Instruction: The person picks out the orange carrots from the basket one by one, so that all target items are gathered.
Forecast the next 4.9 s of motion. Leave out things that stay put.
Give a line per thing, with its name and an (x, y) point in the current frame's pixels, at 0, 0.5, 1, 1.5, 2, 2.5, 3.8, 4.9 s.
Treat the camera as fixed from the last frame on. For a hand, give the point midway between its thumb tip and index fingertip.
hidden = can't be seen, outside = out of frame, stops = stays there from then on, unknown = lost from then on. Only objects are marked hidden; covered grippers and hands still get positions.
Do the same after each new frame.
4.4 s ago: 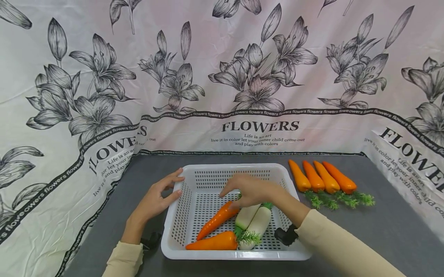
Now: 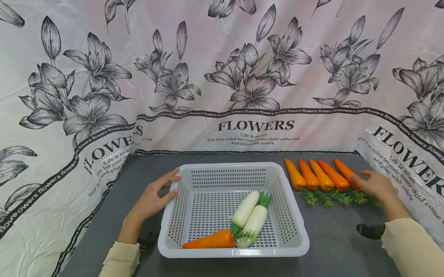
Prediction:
orange carrot with green leaves: (212, 241) (212, 241) (212, 241) (212, 241) (212, 241) (219, 230) (334, 163) (370, 169)
right hand: (358, 173) (310, 148) (237, 192) (218, 223) (219, 238) (231, 225) (344, 164) (378, 174)

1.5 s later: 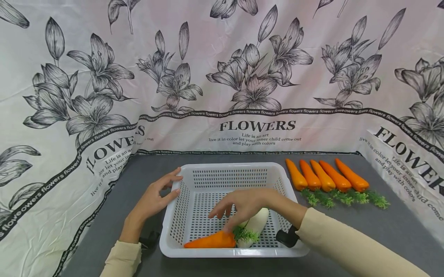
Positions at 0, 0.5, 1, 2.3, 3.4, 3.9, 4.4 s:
orange carrot with green leaves: (214, 241) (213, 241) (221, 229) (336, 164) (372, 170) hidden hidden
right hand: (219, 223) (221, 237) (232, 225) (346, 164) (380, 174) unknown

